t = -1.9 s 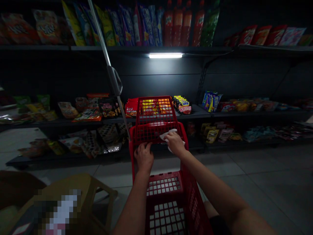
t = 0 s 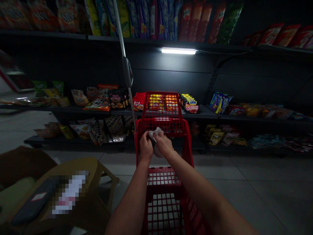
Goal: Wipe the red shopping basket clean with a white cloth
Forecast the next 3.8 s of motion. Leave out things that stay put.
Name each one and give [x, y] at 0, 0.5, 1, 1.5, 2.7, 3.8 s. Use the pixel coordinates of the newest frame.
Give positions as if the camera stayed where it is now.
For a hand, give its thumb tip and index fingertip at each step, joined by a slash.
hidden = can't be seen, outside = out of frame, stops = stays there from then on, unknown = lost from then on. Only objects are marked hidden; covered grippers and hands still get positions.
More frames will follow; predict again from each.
white cloth: [156, 136] [162, 136] [167, 138] [173, 138] [170, 134] [158, 128]
left hand: [148, 139]/[148, 131] [149, 142]/[151, 133] [152, 143]/[155, 135] [153, 145]/[157, 137] stops
right hand: [158, 140]/[154, 135] [163, 142]/[159, 136] [168, 143]/[165, 136] [173, 142]/[171, 136] [172, 142]/[167, 136] [161, 134]/[155, 131]

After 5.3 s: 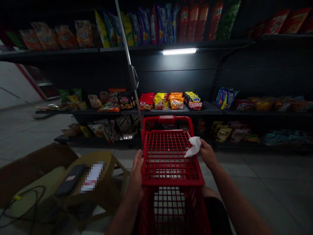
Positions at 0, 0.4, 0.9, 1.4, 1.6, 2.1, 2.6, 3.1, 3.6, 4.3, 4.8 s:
white cloth: [194, 146] [177, 169] [172, 157] [159, 146] [158, 153] [157, 149] [158, 147] [178, 174] [170, 177] [186, 159] [175, 175]
left hand: [140, 158]/[140, 149] [139, 164]/[143, 154] [140, 165]/[144, 155] [136, 165]/[136, 154] [135, 166]/[134, 155] [136, 166]/[135, 156] [135, 165]/[134, 155] [133, 167]/[135, 154] [136, 166]/[139, 153] [137, 164]/[140, 153] [139, 163]/[142, 154]
right hand: [196, 146]/[192, 141] [171, 173]/[161, 171] [163, 168]/[155, 163] [148, 152]/[144, 148] [149, 163]/[143, 160] [145, 155]/[143, 153] [147, 150]/[143, 147] [173, 192]/[165, 187] [160, 194]/[151, 186] [196, 162]/[192, 148] [179, 181]/[171, 176]

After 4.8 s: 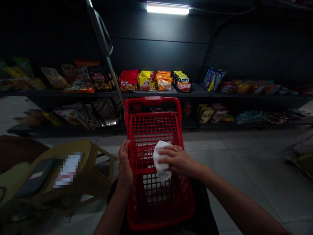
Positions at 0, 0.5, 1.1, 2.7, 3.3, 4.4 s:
white cloth: [162, 160] [175, 155] [174, 134] hidden [172, 117] [174, 110]
left hand: [120, 153]/[124, 141] [122, 151]/[126, 141] [123, 151]/[126, 141] [123, 153]/[127, 142] [126, 152]/[129, 142] [128, 152]/[130, 141]
right hand: [167, 165]/[158, 161] [182, 156]/[176, 151] [177, 136]/[173, 130] unknown

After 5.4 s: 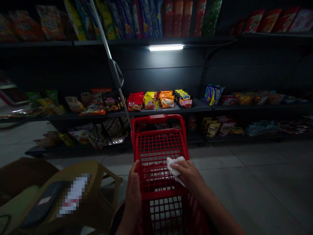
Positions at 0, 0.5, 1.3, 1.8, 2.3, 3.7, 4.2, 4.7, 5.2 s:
white cloth: [175, 167] [177, 167] [155, 142] [154, 148] [156, 149] [164, 150] [163, 151] [163, 150] [167, 152]
red shopping basket: [164, 181] [164, 177] [161, 177] [162, 180] [162, 182] stops
right hand: [178, 174]/[169, 167] [178, 170]/[172, 163] [138, 138]/[140, 138] [143, 137]/[142, 135] [146, 137]/[145, 136] [158, 136]/[158, 135] [157, 140]/[154, 135] [156, 138]/[154, 135] [162, 140]/[159, 135]

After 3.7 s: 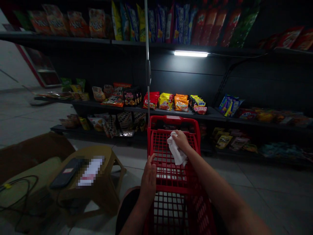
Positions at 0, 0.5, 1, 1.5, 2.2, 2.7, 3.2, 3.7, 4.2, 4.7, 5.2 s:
white cloth: [177, 149] [176, 150] [176, 149] [180, 152] [186, 152] [184, 151] [187, 150] [182, 145] [176, 147] [150, 148] [183, 148]
right hand: [173, 135]/[172, 135] [171, 138]/[169, 134] [171, 137]/[169, 133] [176, 139]/[174, 134] [184, 139]/[182, 135] [181, 139]/[180, 134] [187, 138]/[187, 135] [172, 135]/[172, 131] [177, 149]/[174, 143] [154, 148]/[153, 144] [184, 145]/[184, 144]

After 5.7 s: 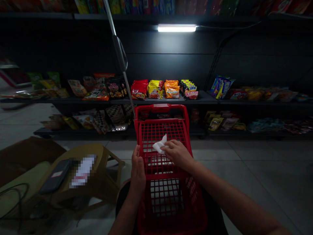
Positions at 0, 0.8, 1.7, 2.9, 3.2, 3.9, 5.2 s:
white cloth: [160, 145] [147, 146] [152, 155] [174, 167] [188, 142] [179, 146] [168, 142]
right hand: [166, 153]/[161, 149] [146, 145]/[147, 144] [155, 166]/[154, 158] [178, 167]/[174, 169] [192, 137]/[193, 133] [189, 163]/[180, 151] [171, 147]/[168, 144]

